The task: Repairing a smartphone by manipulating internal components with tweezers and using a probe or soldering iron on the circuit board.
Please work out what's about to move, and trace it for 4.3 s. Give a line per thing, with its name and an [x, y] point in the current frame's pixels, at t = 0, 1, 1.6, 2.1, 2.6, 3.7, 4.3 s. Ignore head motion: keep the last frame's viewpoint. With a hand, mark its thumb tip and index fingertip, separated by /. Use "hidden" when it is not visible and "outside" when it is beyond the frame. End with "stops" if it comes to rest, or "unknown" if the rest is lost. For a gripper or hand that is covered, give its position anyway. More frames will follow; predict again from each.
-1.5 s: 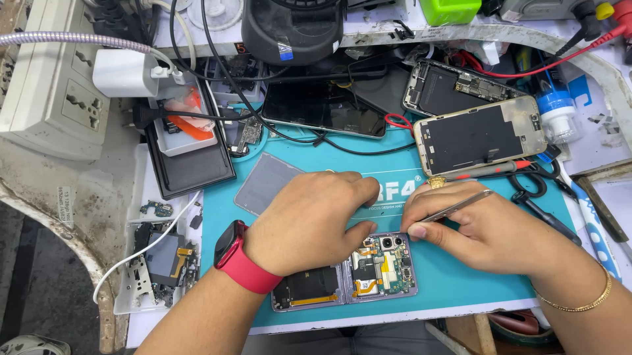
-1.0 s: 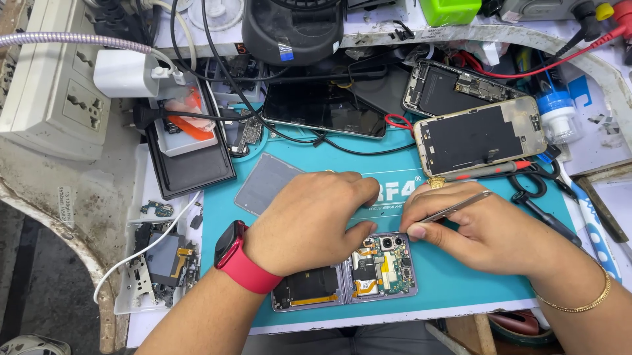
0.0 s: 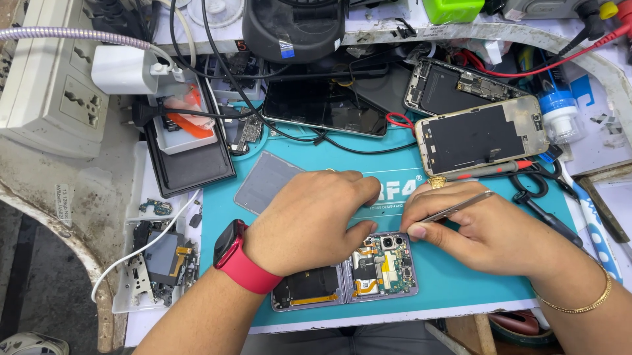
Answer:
metal tweezers with perforated handle: [449, 211] [450, 212] [448, 217] [447, 221] [442, 225] stops
left hand: [370, 226]/[358, 210] [370, 227]/[356, 210] [336, 154]/[343, 153] [346, 157]/[339, 156] [347, 157]/[341, 159] [348, 163]/[339, 168] [350, 165]/[342, 169]
right hand: [410, 226]/[407, 237] [410, 228]/[409, 239] [408, 231]/[406, 240] [406, 234]/[401, 241] [400, 236]/[392, 241] [404, 229]/[395, 237] [400, 235]/[392, 240]

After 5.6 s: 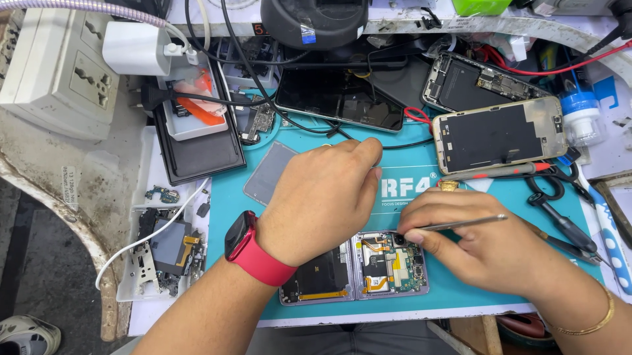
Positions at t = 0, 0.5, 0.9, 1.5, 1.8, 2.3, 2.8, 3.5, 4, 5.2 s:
metal tweezers with perforated handle: [453, 225] [462, 217] [459, 217] [456, 224] [456, 224] [484, 187] [495, 186] [460, 218] [443, 223] [461, 211]
left hand: [368, 171]/[357, 177] [379, 194]/[369, 191] [382, 221]/[378, 206] [364, 196]/[373, 202] [361, 196]/[372, 200] [394, 212]/[404, 212] [427, 216]/[411, 226] [395, 194]/[354, 209] [377, 220]/[371, 215] [404, 220]/[427, 223]
right hand: [409, 233]/[400, 238] [419, 229]/[413, 238] [414, 229]/[405, 236] [412, 233]/[405, 239] [413, 233]/[405, 239] [441, 208]/[434, 205] [501, 191]/[490, 150] [443, 227]/[436, 219] [437, 231]/[436, 228] [448, 219]/[447, 203]

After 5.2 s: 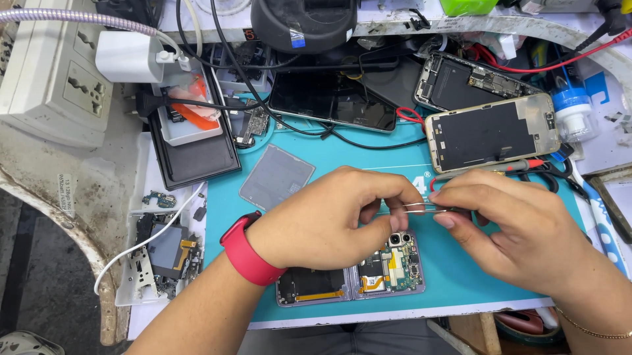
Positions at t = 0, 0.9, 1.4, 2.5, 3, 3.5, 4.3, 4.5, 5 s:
metal tweezers with perforated handle: [454, 209] [499, 215] [490, 227] [452, 248] [452, 251] [451, 255] [486, 209] [488, 217] [472, 227]
left hand: [396, 219]/[419, 222] [372, 149]/[361, 158] [381, 151]/[344, 178] [378, 188]/[373, 177] [376, 246]/[379, 221] [374, 260]/[380, 223] [381, 265]/[386, 222] [379, 254]/[383, 221] [386, 274]/[387, 216]
right hand: [442, 217]/[440, 201] [472, 235]/[444, 177] [442, 219]/[437, 224] [418, 259]/[412, 266] [414, 264]/[407, 271] [418, 272]/[408, 275] [446, 212]/[440, 217] [447, 220]/[441, 232] [433, 230]/[430, 242]

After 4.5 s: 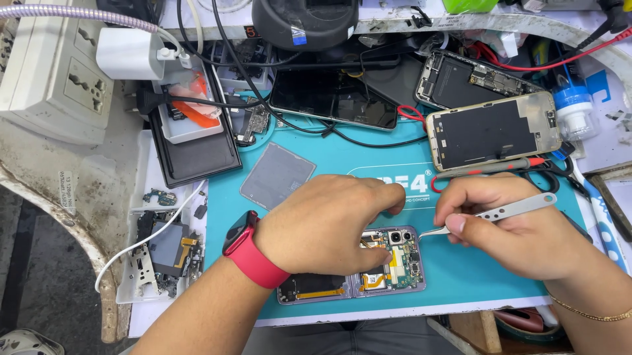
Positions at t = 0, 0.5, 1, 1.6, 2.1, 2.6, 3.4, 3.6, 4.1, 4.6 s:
metal tweezers with perforated handle: [490, 215] [474, 225] [471, 230] [480, 222] [502, 209] [503, 207] [475, 207] [478, 211] [474, 211] [473, 211]
left hand: [380, 252]/[384, 219] [388, 272]/[388, 214] [392, 268]/[383, 215] [387, 258]/[379, 217] stops
right hand: [448, 218]/[442, 230] [434, 228]/[431, 240] [433, 237]/[434, 248] [436, 213]/[427, 231] [461, 206]/[439, 219] [455, 209]/[445, 216] [437, 228]/[458, 227] [434, 229]/[461, 228] [433, 227]/[452, 231] [432, 227]/[450, 231]

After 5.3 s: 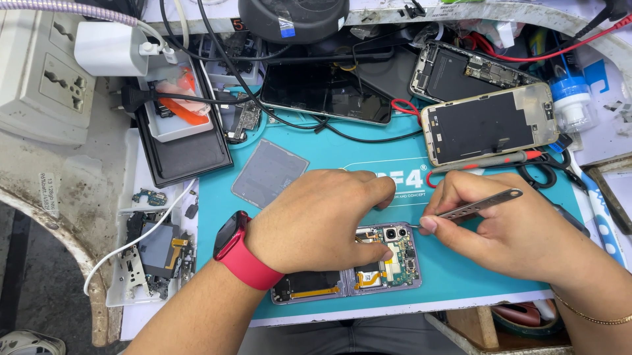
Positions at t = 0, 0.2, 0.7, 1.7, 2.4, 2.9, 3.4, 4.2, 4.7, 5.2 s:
metal tweezers with perforated handle: [467, 209] [470, 209] [468, 212] [468, 212] [467, 224] [466, 221] [463, 220] [467, 213] stops

